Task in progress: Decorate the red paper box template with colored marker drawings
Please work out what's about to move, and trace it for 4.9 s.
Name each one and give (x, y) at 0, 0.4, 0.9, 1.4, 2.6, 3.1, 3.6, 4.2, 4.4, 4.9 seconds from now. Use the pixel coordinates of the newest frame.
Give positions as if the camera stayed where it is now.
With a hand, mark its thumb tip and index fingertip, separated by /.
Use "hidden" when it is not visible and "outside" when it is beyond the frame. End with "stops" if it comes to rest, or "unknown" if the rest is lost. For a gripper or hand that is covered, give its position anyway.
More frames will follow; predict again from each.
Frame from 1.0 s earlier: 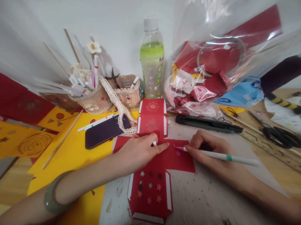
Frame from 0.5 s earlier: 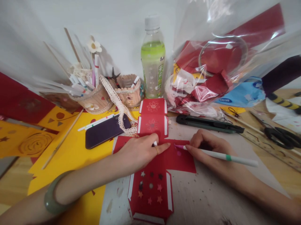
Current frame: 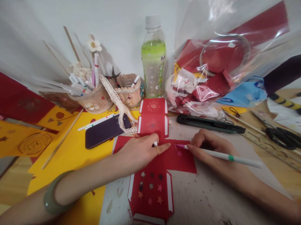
left hand: (158, 151)/(169, 143) (161, 151)/(169, 144) (161, 151)/(169, 144) (163, 151)/(164, 146) (160, 151)/(169, 144) (160, 151)/(167, 145) (163, 151)/(168, 143) (164, 149)/(162, 144) (161, 150)/(169, 144) (161, 151)/(168, 144)
right hand: (189, 144)/(198, 153) (190, 143)/(198, 152) (189, 143)/(197, 151) (189, 144)/(199, 154) (190, 146)/(203, 156) (190, 146)/(204, 155) (188, 146)/(201, 156) (189, 146)/(200, 155) stops

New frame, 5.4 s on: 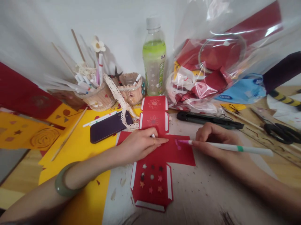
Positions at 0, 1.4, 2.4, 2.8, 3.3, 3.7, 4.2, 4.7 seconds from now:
white marker with magenta tip and green band: (225, 147) (211, 152) (212, 152) (209, 153) (210, 153) (210, 153) (213, 154) (213, 155)
right hand: (191, 139)/(205, 145) (182, 145)/(193, 153) (182, 146)/(192, 152) (179, 148)/(190, 154) (180, 148)/(191, 154) (179, 148)/(191, 154) (179, 148)/(194, 154) (179, 150)/(194, 155)

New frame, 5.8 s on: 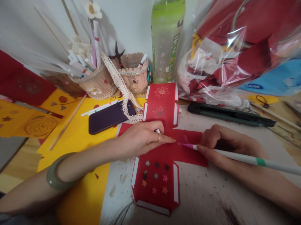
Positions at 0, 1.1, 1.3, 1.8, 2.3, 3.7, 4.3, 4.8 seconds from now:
right hand: (194, 146)/(213, 153) (195, 147)/(217, 153) (193, 148)/(212, 154) (192, 148)/(212, 154) (192, 148)/(210, 154) (196, 145)/(219, 154) (198, 146)/(219, 155) (199, 144)/(221, 155)

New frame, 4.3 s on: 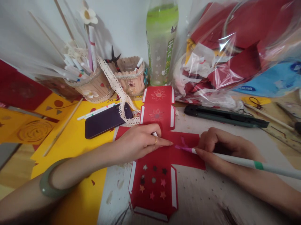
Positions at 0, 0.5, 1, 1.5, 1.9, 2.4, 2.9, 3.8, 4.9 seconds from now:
white marker with magenta tip and green band: (241, 162) (241, 161) (238, 159) (236, 159) (235, 160) (236, 160) (239, 160) (262, 151) (246, 169)
right hand: (194, 148)/(215, 157) (196, 147)/(217, 157) (193, 145)/(215, 159) (193, 147)/(214, 158) (192, 148)/(211, 158) (194, 148)/(214, 159) (194, 147)/(214, 157) (254, 127)/(225, 151) (195, 153)/(211, 161)

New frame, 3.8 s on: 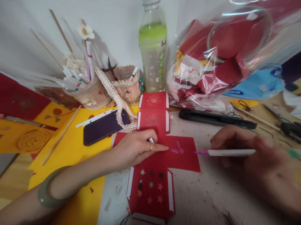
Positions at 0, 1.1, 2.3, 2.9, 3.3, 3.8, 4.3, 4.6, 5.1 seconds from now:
white marker with magenta tip and green band: (245, 153) (234, 170) outside (241, 171) (242, 173) (242, 176) (242, 174) (242, 174) (240, 176)
small white marker cap: (151, 140) (151, 140) (158, 159) stops
red paper box template: (152, 154) (152, 154) (157, 148) (156, 143) stops
left hand: (158, 149)/(169, 150) (158, 148)/(169, 149) (163, 161)/(172, 157) (167, 162)/(174, 157) (169, 160)/(170, 156) (167, 161)/(168, 158) (167, 161)/(172, 157) stops
right hand: (236, 131)/(215, 153) (189, 156)/(204, 163) (245, 125)/(251, 138) (202, 150)/(215, 164) (202, 153)/(216, 166) (201, 154)/(214, 166) (202, 154)/(213, 167) (203, 155)/(214, 168) (201, 157)/(214, 171)

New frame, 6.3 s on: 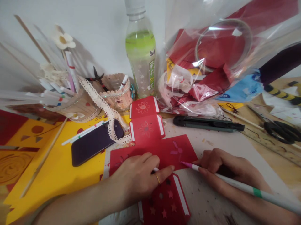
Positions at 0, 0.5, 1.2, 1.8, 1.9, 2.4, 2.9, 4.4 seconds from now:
white marker with magenta tip and green band: (239, 186) (240, 186) (240, 182) (239, 181) (239, 186) (239, 186) (239, 180) (252, 162)
left hand: (161, 173)/(172, 166) (163, 173)/(172, 166) (163, 174)/(172, 167) (164, 172)/(172, 165) (164, 172)/(172, 166) (161, 173)/(173, 166) (163, 173)/(163, 167) (162, 174)/(169, 165)
right hand: (199, 168)/(215, 180) (199, 165)/(216, 179) (199, 162)/(215, 176) (199, 165)/(214, 177) (199, 166)/(216, 178) (198, 164)/(215, 177) (198, 162)/(214, 174) (221, 144)/(236, 162)

